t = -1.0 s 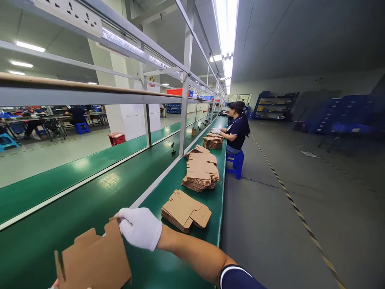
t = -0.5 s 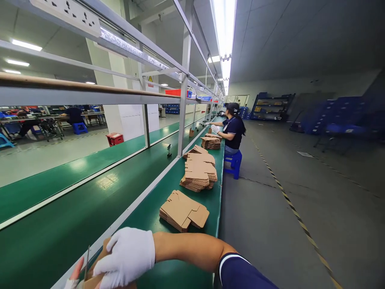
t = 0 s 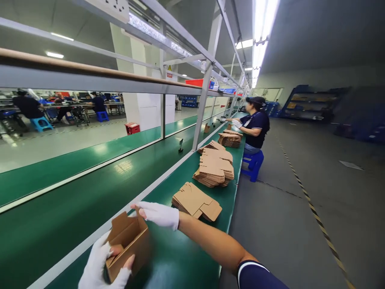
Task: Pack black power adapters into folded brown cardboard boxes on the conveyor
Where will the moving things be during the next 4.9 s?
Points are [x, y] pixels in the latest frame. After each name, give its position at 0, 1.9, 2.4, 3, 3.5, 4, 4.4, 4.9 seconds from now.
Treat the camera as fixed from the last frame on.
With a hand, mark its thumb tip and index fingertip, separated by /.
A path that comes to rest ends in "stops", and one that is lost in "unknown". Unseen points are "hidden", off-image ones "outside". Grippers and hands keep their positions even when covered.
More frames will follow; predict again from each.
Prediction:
brown cardboard box: [128, 245] outside stops
brown cardboard box: [196, 201] [174, 216] [127, 278] outside outside [116, 288] outside [103, 244]
left hand: [128, 255]/[119, 252] outside outside/[112, 260] outside/[93, 273] outside/[103, 283] outside/[108, 285] outside/[111, 288] [106, 257]/[80, 241]
right hand: [138, 209]/[130, 206] [168, 185]/[168, 188] [117, 223]/[119, 224] [103, 259]/[108, 245] [115, 249]/[107, 257] [120, 277]/[102, 258] outside [125, 230]/[122, 238]

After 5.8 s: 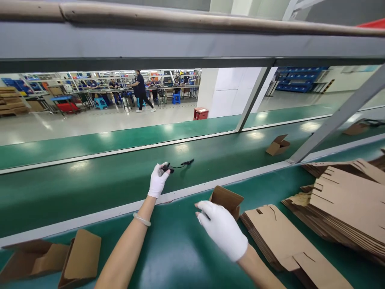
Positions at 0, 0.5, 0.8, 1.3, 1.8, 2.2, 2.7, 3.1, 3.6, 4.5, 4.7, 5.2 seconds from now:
brown cardboard box: [227, 202] [227, 202] [227, 202] [227, 202] [223, 209] [220, 210] [220, 205] [184, 188] [154, 180] [115, 196] stops
brown cardboard box: [289, 245] [289, 245] [289, 245] [289, 245] [289, 245] [289, 245] [289, 245] [282, 242] [288, 242] [194, 219] [192, 222] [197, 230]
black power adapter with cable: [167, 168] [137, 183] [175, 232] [232, 208] [219, 203] [219, 210] [199, 198] [187, 192] [159, 186] [116, 198] stops
left hand: [169, 166]/[167, 163] [134, 167]/[143, 162] [166, 201]/[166, 192] [205, 202]/[201, 189] unknown
right hand: [198, 210]/[193, 207] [150, 244]/[147, 236] [187, 206]/[183, 195] [232, 197]/[229, 196] [219, 204]/[216, 203] [221, 210]/[217, 205] [208, 212]/[210, 210] [263, 204]/[265, 207] [269, 207]/[276, 213] [202, 203]/[202, 198] [189, 208]/[197, 201] [191, 213]/[199, 217]

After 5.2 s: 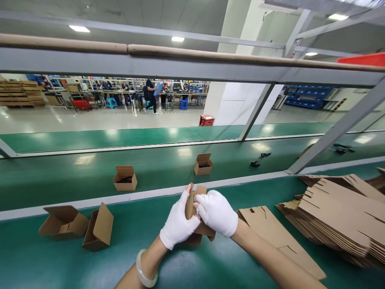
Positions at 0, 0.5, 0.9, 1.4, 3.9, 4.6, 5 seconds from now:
brown cardboard box: [197, 215] [201, 208] [200, 218] [204, 228] [204, 235] [217, 217] [222, 210]
black power adapter with cable: [256, 163] [256, 163] [256, 163] [256, 163] [256, 163] [187, 172] [178, 158]
left hand: [199, 213]/[191, 183] [195, 212]/[193, 199] [198, 218]/[193, 209] [201, 228]/[198, 211] [186, 242]/[186, 219] [188, 176]/[185, 171] [177, 156]/[177, 155]
right hand: [194, 199]/[200, 205] [216, 186]/[207, 184] [207, 203]/[195, 192] [203, 219]/[197, 217] unknown

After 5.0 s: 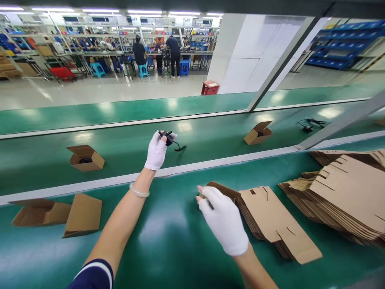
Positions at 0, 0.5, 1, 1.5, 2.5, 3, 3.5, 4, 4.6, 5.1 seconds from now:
brown cardboard box: [220, 195] [220, 195] [220, 195] [214, 201] [221, 206] [153, 156] [45, 179] stops
brown cardboard box: [278, 222] [278, 222] [278, 222] [278, 222] [278, 222] [270, 219] [260, 215] [214, 211] [198, 223] [204, 218]
black power adapter with cable: [167, 138] [135, 178] [191, 248] [221, 202] [167, 167] [153, 159] outside stops
left hand: [167, 135]/[169, 133] [140, 168]/[148, 157] [191, 205]/[192, 196] [205, 196]/[206, 180] [201, 196]/[205, 189] [145, 151]/[145, 148] [187, 181]/[176, 159] [204, 210]/[198, 180] [197, 216]/[189, 176] [202, 228]/[193, 216]
right hand: [200, 195]/[197, 189] [162, 214]/[159, 204] [199, 205]/[193, 205] [223, 191]/[221, 193] [205, 209]/[202, 209] [262, 188]/[269, 193] [269, 185]/[271, 187] [238, 183]/[224, 182] [199, 201]/[199, 199] [220, 194]/[202, 178]

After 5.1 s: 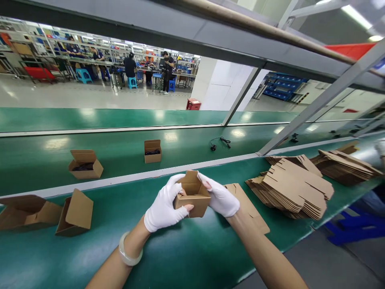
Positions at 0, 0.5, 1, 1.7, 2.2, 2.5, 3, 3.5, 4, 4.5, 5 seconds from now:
brown cardboard box: [193, 195] [195, 211] [196, 210] [203, 190] [203, 191] [208, 190] [208, 190] [208, 190] [208, 190] [202, 195] [204, 197]
black power adapter with cable: [214, 147] [214, 147] [214, 147] [214, 147] [195, 134] [184, 127] [144, 148] [163, 204] hidden [219, 189] [215, 191]
left hand: [191, 205]/[185, 197] [193, 214]/[191, 196] [193, 212]/[193, 196] [188, 160]/[183, 154] [185, 148]/[182, 147] [163, 130]/[167, 132] [125, 137]/[147, 139] [147, 182]/[149, 177] [183, 192]/[185, 182] [193, 193]/[196, 180] [195, 194]/[196, 185]
right hand: [203, 178]/[190, 170] [202, 205]/[186, 179] [194, 194]/[190, 193] [202, 198]/[194, 198] [194, 199]/[192, 198] [190, 183]/[187, 179] [138, 214]/[137, 200] [173, 187]/[171, 179] [195, 189]/[192, 189] [202, 191]/[199, 192] [204, 196]/[200, 198]

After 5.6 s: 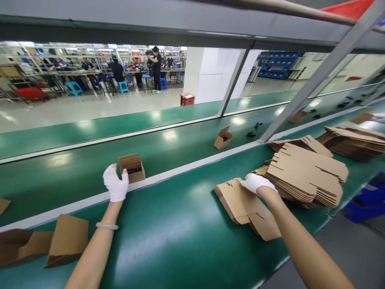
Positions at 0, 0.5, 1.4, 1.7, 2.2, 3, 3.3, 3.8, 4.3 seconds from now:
brown cardboard box: [132, 169] [118, 170] [25, 204] [25, 204] [25, 204] [25, 204] [25, 204] [25, 204] hidden
brown cardboard box: [247, 206] [232, 203] [162, 205] [167, 214] [176, 213] [181, 229] [163, 195] [201, 194] [202, 196]
black power adapter with cable: [134, 170] [120, 176] [37, 210] [37, 210] [37, 210] [37, 210] [37, 210] hidden hidden
black power adapter with cable: [251, 134] [251, 134] [251, 134] [251, 134] [251, 134] [251, 134] [251, 134] [251, 134] [200, 144]
left hand: [127, 168]/[123, 163] [135, 170]/[131, 176] [159, 201]/[159, 182] [167, 211]/[162, 185] [175, 227]/[167, 214] [180, 238]/[175, 221] [163, 203]/[153, 189] [190, 165]/[186, 158] [201, 152]/[199, 149]
right hand: [240, 180]/[243, 181] [232, 170]/[234, 168] [182, 183]/[176, 174] [165, 201]/[172, 200] [192, 186]/[181, 176] [181, 212]/[176, 215] [192, 195]/[188, 198] [204, 201]/[202, 208] [220, 187]/[212, 190]

